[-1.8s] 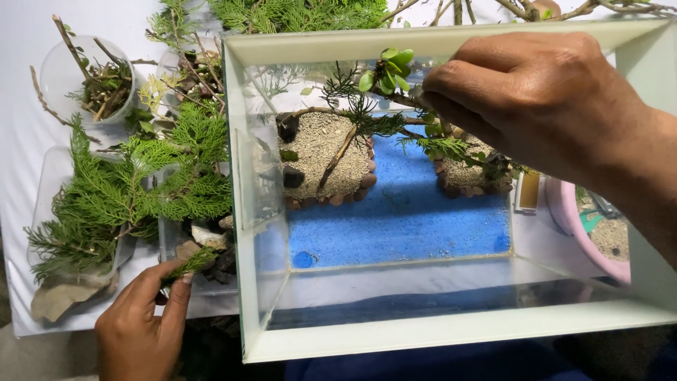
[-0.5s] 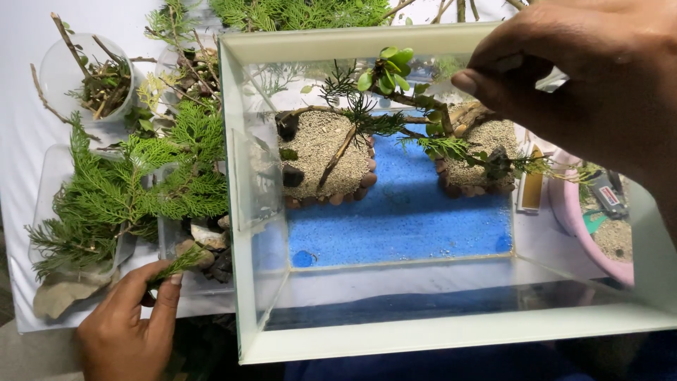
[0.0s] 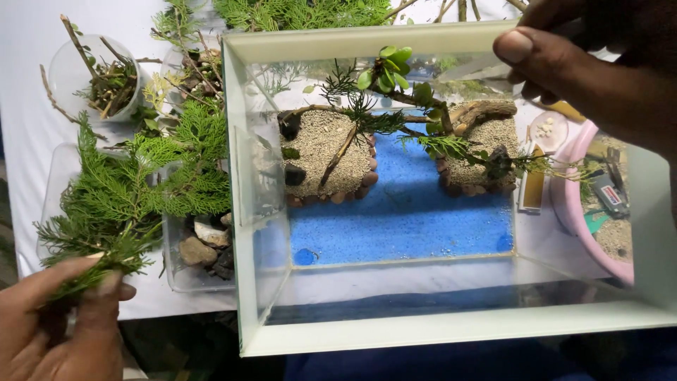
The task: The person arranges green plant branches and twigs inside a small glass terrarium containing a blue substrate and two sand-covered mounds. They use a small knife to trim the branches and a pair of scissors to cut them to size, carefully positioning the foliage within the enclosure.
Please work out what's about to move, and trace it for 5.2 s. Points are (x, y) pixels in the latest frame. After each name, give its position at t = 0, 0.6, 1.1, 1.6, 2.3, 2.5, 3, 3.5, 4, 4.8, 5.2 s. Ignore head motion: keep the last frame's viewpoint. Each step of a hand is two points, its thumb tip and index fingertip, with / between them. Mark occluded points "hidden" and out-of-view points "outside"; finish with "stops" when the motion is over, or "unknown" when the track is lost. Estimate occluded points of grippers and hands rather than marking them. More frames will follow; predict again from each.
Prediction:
small green conifer sprig: (97, 271) (366, 62) (398, 89) (416, 64) (433, 32) (444, 51) (456, 69) (464, 73) (472, 73) (472, 80) (471, 73)
thin translucent blade-like stick: (471, 70) (458, 72) (458, 76) (463, 80) (465, 93) (465, 100) (465, 103) (462, 106) stops
left hand: (111, 268)/(99, 261) (361, 100)/(356, 77) (398, 107)/(383, 83) (409, 98)/(378, 89) (432, 57)/(421, 47) (413, 67)/(395, 72) (423, 73)/(414, 80) (420, 75)/(413, 77) (421, 67)/(414, 79) (425, 68)/(423, 67) (446, 69)/(457, 33)
right hand: (501, 34)/(515, 51) (483, 50)/(499, 49) (472, 61)/(491, 60) (481, 60)/(498, 55) (473, 78)/(489, 81) (475, 84)/(491, 86) (473, 88)/(495, 87) (472, 87)/(492, 88) (471, 88)/(496, 86) stops

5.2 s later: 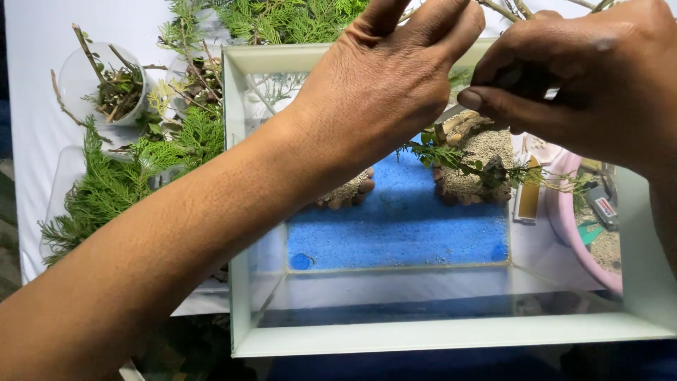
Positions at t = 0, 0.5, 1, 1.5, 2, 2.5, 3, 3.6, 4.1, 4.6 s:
small green conifer sprig: (459, 77) (464, 62) (464, 63) (464, 61) (466, 58) (468, 58) (466, 57) (470, 56) (474, 55) (475, 52)
left hand: (434, 73)/(445, 39) (441, 75)/(458, 38) (448, 73)/(454, 45) (437, 67)/(434, 56) (430, 58)/(423, 61) (434, 61)/(434, 58) (433, 57)/(434, 55) (433, 50)/(428, 52) (444, 56)/(457, 34) (432, 52)/(458, 32)

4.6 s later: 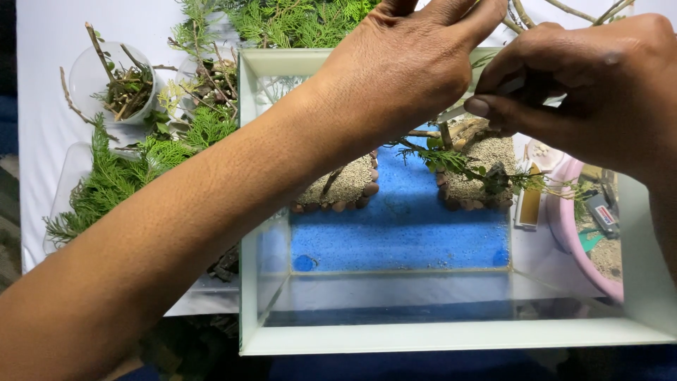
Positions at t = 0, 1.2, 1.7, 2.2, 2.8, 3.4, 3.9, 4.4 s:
small green conifer sprig: (481, 61) (474, 88) (473, 88) (472, 89) (468, 93) (462, 93) (458, 92) (476, 85)
thin translucent blade-like stick: (453, 113) (461, 113) (460, 112) (460, 112) (453, 114) (453, 113) (452, 113) (470, 100)
left hand: (439, 60)/(465, 42) (461, 73)/(465, 56) (459, 73)/(461, 60) (455, 79)/(450, 68) (442, 75)/(433, 79) (432, 76)/(422, 78) (434, 88)/(427, 67) (467, 102)/(452, 79)

